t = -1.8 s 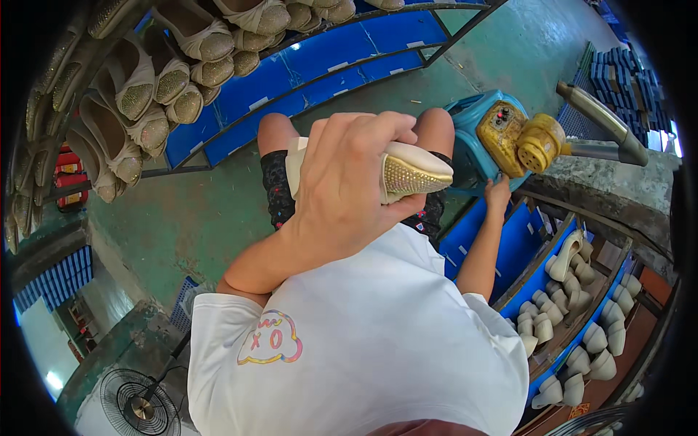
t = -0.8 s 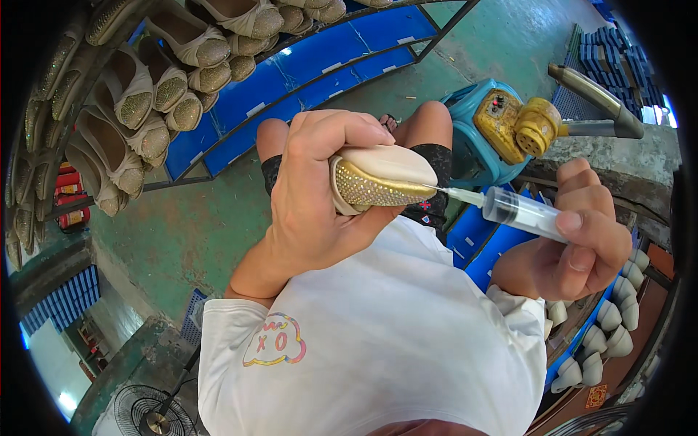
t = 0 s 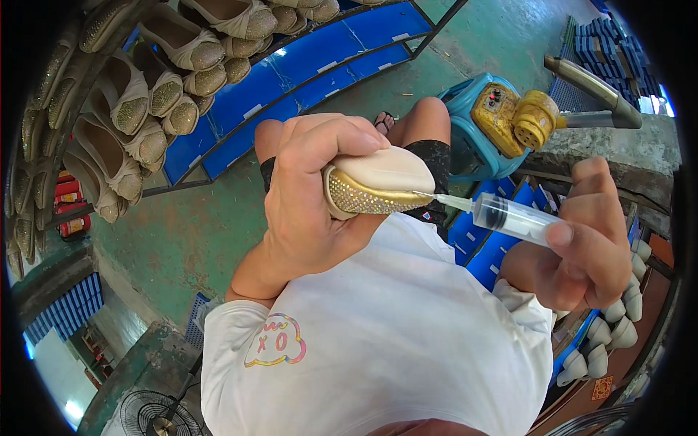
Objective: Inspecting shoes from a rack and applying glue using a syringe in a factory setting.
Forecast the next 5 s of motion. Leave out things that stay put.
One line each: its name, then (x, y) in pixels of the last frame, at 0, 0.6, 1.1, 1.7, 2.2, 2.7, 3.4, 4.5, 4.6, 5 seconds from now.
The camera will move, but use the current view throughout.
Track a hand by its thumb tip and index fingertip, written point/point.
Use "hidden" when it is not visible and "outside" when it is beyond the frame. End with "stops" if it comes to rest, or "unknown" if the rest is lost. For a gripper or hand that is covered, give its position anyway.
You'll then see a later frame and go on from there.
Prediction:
clear glue syringe: (515, 219) (510, 227) (513, 232) (518, 232) (511, 235) (516, 235) (506, 230) (518, 237) (518, 237) (566, 133)
cream flat shoe with rhinestone toe: (369, 183) (370, 185) (371, 190) (371, 189) (372, 193) (375, 193) (385, 200) (388, 203) (388, 203) (365, 192)
left hand: (402, 190)/(370, 135) (398, 189)/(372, 138) (403, 192)/(377, 142) (408, 197)/(372, 149) (403, 193)/(381, 151) (412, 200)/(378, 151) (402, 194)/(399, 158) (398, 196)/(401, 164) (399, 196)/(400, 164) (406, 212)/(376, 154)
right hand: (550, 284)/(552, 226) (539, 317)/(546, 234) (542, 329)/(553, 241) (542, 320)/(552, 238) (539, 318)/(548, 247) (539, 307)/(550, 242) (535, 324)/(537, 238) (541, 330)/(544, 244) (540, 329)/(542, 245) (582, 148)/(579, 129)

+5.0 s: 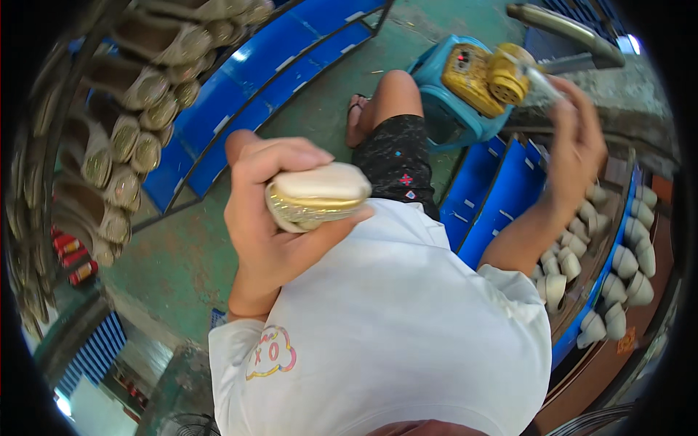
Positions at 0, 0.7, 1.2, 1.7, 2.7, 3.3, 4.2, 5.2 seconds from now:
clear glue syringe: (543, 84) (488, 128) stops
cream flat shoe with rhinestone toe: (311, 196) (353, 167) (372, 150) (361, 135) hidden hidden hidden hidden
left hand: (365, 207)/(310, 155) (381, 168)/(373, 116) (407, 153)/(399, 93) (387, 156)/(353, 99) (360, 143)/(365, 113) (289, 166)/(295, 153) (234, 209)/(235, 196) (376, 186)/(347, 113)
right hand: (565, 98)/(557, 77) (482, 123)/(489, 118) (432, 142)/(445, 102) (376, 147)/(358, 122) outside unknown

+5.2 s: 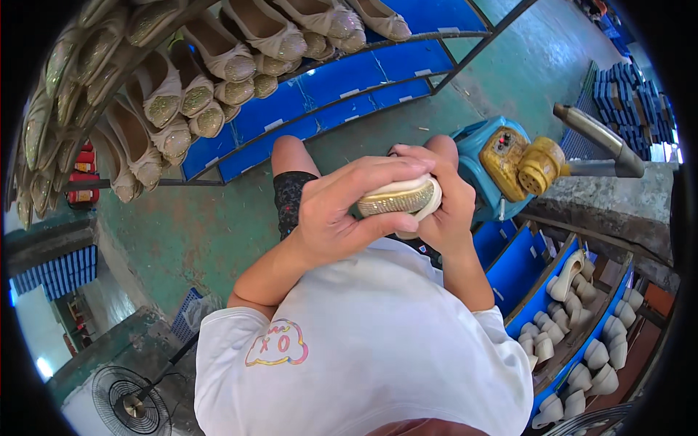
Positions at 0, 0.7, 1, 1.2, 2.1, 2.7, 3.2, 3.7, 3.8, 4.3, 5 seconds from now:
cream flat shoe with rhinestone toe: (401, 198) (405, 208) (403, 202) (433, 203) (384, 200) (365, 152) (542, 411) hidden hidden hidden hidden
left hand: (416, 227)/(415, 166) (420, 216)/(419, 183) (422, 231)/(416, 168) (421, 247)/(407, 134) (377, 220)/(379, 172) (325, 130)/(378, 133) (419, 208)/(444, 208) (397, 196)/(421, 193) (374, 197)/(398, 183) (298, 192)/(308, 170) (224, 240)/(232, 157)
right hand: (392, 192)/(405, 152) (391, 191)/(412, 156) (388, 190)/(415, 155) (415, 195)/(445, 153) (468, 167)/(417, 130) (383, 270)/(395, 231) (539, 422)/(556, 428) (596, 385)/(608, 387) unknown

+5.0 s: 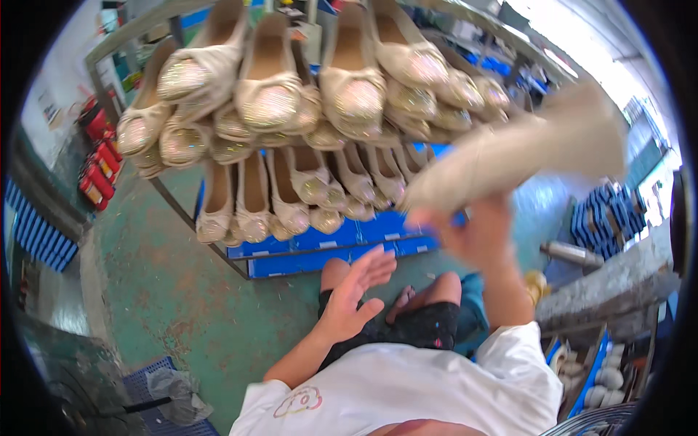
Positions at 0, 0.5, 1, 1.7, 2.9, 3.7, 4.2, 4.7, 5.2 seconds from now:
cream flat shoe with rhinestone toe: (513, 153) (429, 282) (458, 293) (502, 266) (455, 308) (454, 311) (455, 314) (458, 313) (462, 312)
left hand: (378, 300)/(377, 250) (424, 278)/(421, 263) (482, 297)/(474, 262) (427, 292)/(426, 275) (465, 300)/(464, 278) (468, 311)/(462, 280) (471, 303)/(474, 280) (474, 312)/(474, 280) (486, 317)/(487, 273)
right hand: (418, 205)/(430, 182) (444, 311)/(457, 288) (465, 294)/(475, 267) (518, 259)/(527, 254) (460, 304)/(469, 278) (463, 309)/(469, 281) (458, 311)/(467, 282) (458, 309)/(471, 282) (454, 306)/(472, 279)

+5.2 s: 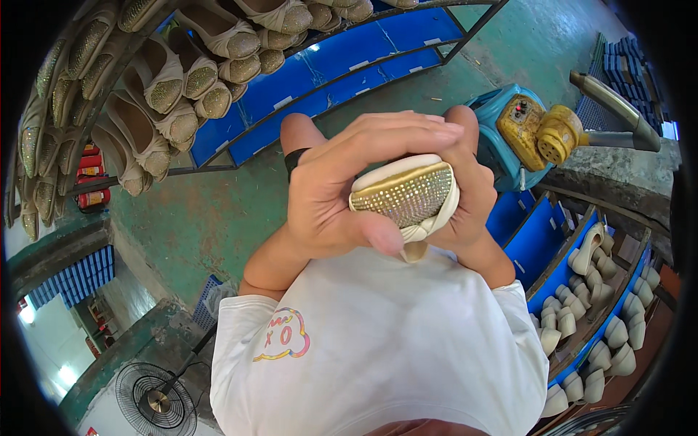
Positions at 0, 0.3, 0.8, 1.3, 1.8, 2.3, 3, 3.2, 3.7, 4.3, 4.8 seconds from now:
cream flat shoe with rhinestone toe: (406, 203) (399, 203) (377, 175) (385, 176) (491, 98) (519, 85) (486, 105) (451, 151) (411, 185) (401, 190) (423, 177)
left hand: (393, 275)/(435, 134) (351, 236)/(454, 143) (307, 85)/(376, 94) (294, 106)/(402, 93) (354, 117)/(365, 102) (364, 132)/(374, 125) (401, 126)/(396, 95) (444, 156)/(428, 96) (398, 199)/(377, 145) (389, 196)/(363, 150) (452, 222)/(425, 118)
right hand: (380, 199)/(406, 144) (373, 205)/(389, 153) (365, 168)/(362, 132) (394, 158)/(375, 125) (508, 89)/(513, 76) (535, 86)/(551, 81) (500, 104)/(506, 79) (443, 147)/(453, 113) (425, 178)/(416, 142) (416, 188)/(405, 150) (390, 187)/(419, 128)

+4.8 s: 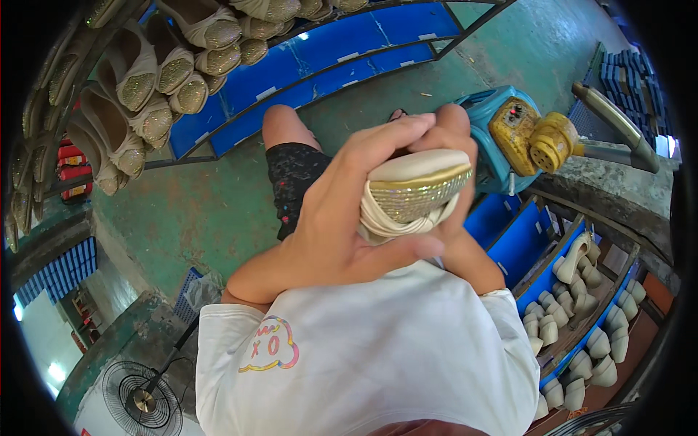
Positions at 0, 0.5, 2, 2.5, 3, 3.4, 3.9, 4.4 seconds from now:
clear glue syringe: (511, 184) hidden (480, 216) (485, 220) (493, 213) (545, 156) (520, 178) (512, 176)
cream flat shoe with rhinestone toe: (414, 196) (406, 170) (327, 200) (329, 204) (327, 202) (393, 190) (438, 155) (403, 156)
left hand: (443, 249)/(424, 132) (430, 195)/(412, 126) (375, 227)/(343, 147) (375, 232)/(347, 154) (367, 245)/(340, 150) (366, 175)/(408, 148) (407, 171)/(426, 118) (348, 162)/(406, 108)
right hand: (376, 200)/(414, 138) (501, 162)/(521, 156) (515, 242)/(512, 211) (532, 239)/(523, 212) (534, 235)/(524, 204) (542, 162)/(544, 154) (515, 178)/(520, 176) (504, 177)/(515, 170)

